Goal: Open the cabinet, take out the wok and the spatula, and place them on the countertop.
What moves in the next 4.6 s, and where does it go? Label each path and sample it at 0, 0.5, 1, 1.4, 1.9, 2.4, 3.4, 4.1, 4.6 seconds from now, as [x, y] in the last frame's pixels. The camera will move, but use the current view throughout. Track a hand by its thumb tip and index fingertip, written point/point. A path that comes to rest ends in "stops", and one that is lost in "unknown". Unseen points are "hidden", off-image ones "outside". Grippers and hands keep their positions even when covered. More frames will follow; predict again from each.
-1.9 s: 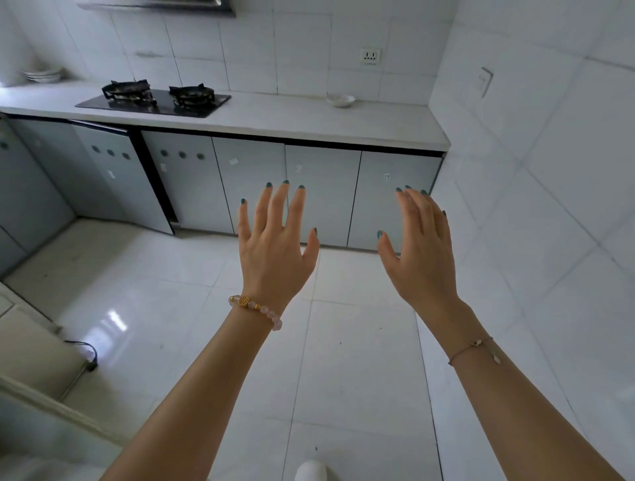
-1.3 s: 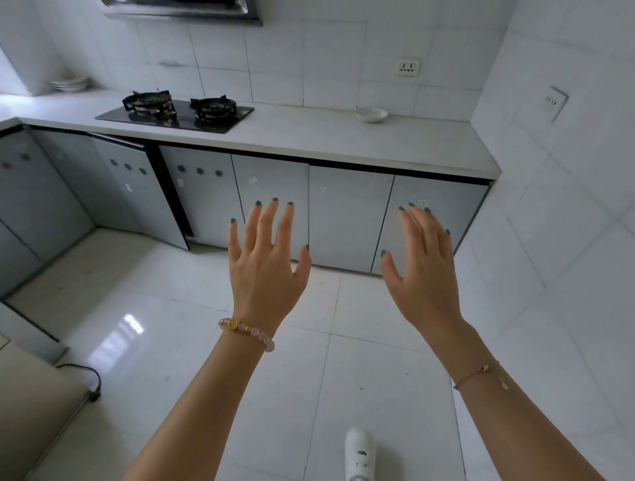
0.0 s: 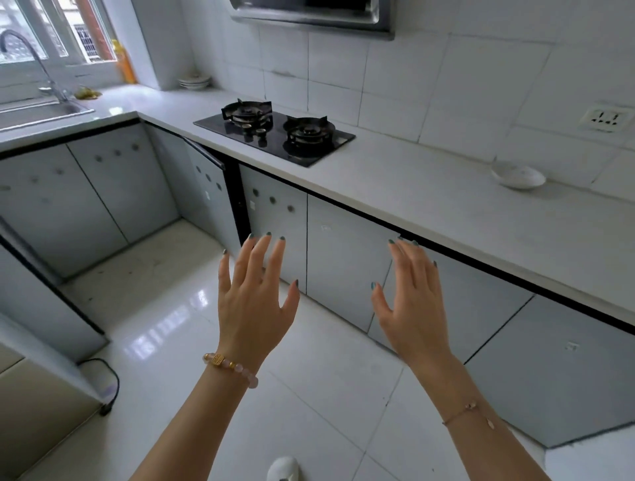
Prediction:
grey cabinet door with three vents: [215, 198] [215, 198] [215, 198] [215, 198] [215, 198] [215, 198] [206, 198] [187, 195] [171, 194]
left hand: [293, 279]/[274, 243] [196, 197]/[179, 168] [163, 177]/[148, 155] [169, 150]/[159, 132] [180, 139]/[175, 125] [188, 139]/[192, 129] [179, 164]/[183, 158] [139, 179]/[149, 175] [117, 171]/[127, 168]
right hand: [377, 286]/[393, 246] [260, 192]/[265, 162] [213, 157]/[215, 136] [210, 135]/[212, 118] [212, 136]/[216, 123] [212, 138]/[221, 128] [195, 179]/[195, 174] [186, 172]/[200, 161] [182, 154]/[195, 142]

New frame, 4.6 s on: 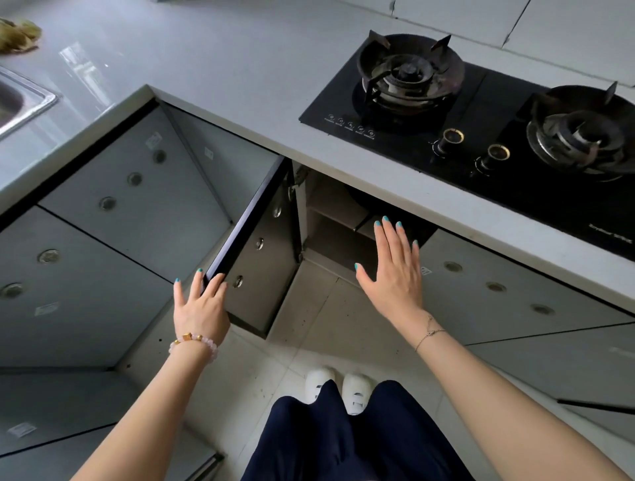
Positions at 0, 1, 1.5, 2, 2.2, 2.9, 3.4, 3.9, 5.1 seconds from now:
grey cabinet door with three vents: [496, 293] [496, 293] [496, 293] [496, 293] [496, 293] [484, 307] [509, 330] [503, 370] [547, 413]
left hand: [210, 314]/[218, 289] [334, 275]/[333, 244] [352, 295]/[352, 269] [370, 298]/[369, 275] [400, 270]/[400, 247] [419, 273]/[434, 249] [416, 357]/[435, 330] [421, 396]/[443, 356] [362, 300]/[368, 262]
right hand: [359, 264]/[379, 224] [379, 275]/[394, 246] [390, 296]/[405, 273] [405, 276]/[414, 255] [424, 280]/[438, 259] [461, 323]/[486, 307] [441, 363]/[464, 328] [479, 448]/[483, 413] [415, 321]/[455, 296]

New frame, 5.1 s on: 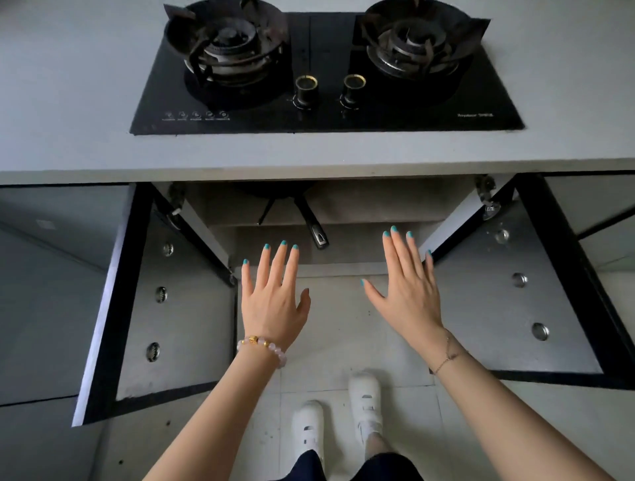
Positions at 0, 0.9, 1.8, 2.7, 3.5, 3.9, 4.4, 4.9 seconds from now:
black wok: [281, 190] [281, 190] [283, 189] [298, 209] [301, 213] [303, 226] [315, 258] [356, 326]
left hand: [304, 291]/[290, 248] [316, 291]/[298, 268] [307, 300]/[289, 281] [331, 265]/[334, 265] [334, 262]/[329, 264] [337, 291]/[334, 291] [356, 325]/[353, 328] [421, 394]/[423, 407]
right hand: [366, 281]/[388, 236] [326, 230]/[319, 239] [311, 249]/[319, 246] [330, 311]/[335, 306] [330, 305]/[336, 305] [332, 335]/[341, 338] [357, 380]/[368, 385] [439, 478]/outside

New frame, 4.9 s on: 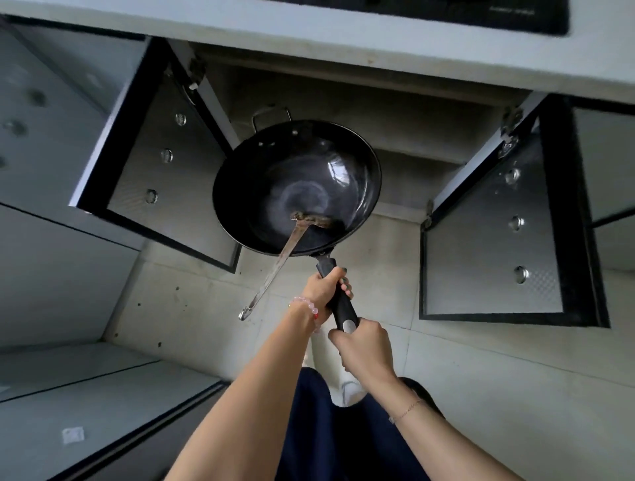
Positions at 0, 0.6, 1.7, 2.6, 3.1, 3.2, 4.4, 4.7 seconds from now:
black wok: [297, 188] [250, 178] outside outside outside outside outside outside
left hand: [348, 274]/[341, 278] [321, 286]/[311, 299] [228, 125]/[208, 149] outside outside outside outside outside
right hand: [335, 334]/[345, 342] [307, 376]/[320, 387] [193, 269]/[207, 276] [159, 6]/[172, 22] outside outside outside outside

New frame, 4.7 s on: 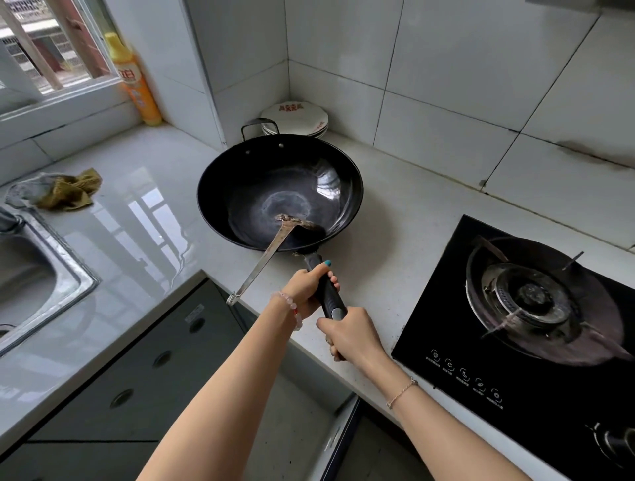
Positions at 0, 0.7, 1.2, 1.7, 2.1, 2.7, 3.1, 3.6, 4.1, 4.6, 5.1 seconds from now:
grey cabinet door with three vents: [339, 441] [339, 441] [339, 441] [339, 441] [339, 441] [339, 441] outside outside outside stops
black wok: [281, 194] [252, 185] stops
left hand: [332, 267]/[330, 272] [322, 244]/[330, 250] [334, 256]/[339, 252] [335, 280]/[334, 269] [361, 371]/[336, 317] outside outside outside unknown
right hand: [323, 327]/[327, 329] [330, 289]/[331, 287] [345, 281]/[352, 273] [384, 287]/[394, 268] [448, 371]/[482, 309] outside outside outside unknown

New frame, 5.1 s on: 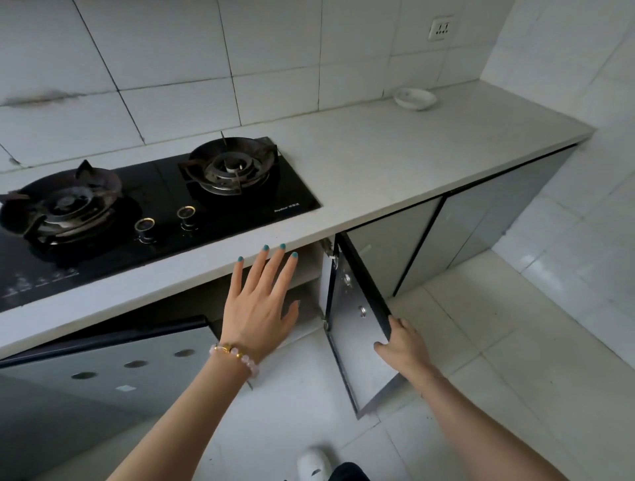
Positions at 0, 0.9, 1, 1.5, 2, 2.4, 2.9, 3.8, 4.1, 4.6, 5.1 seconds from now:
grey cabinet door with three vents: [357, 322] [282, 300] [282, 300] hidden hidden hidden hidden hidden hidden hidden hidden
left hand: [292, 305]/[286, 258] [38, 355]/outside outside outside outside outside outside outside outside outside outside
right hand: [377, 342]/[389, 318] [93, 320]/[79, 256] [47, 330]/[30, 264] outside outside outside outside outside outside outside outside

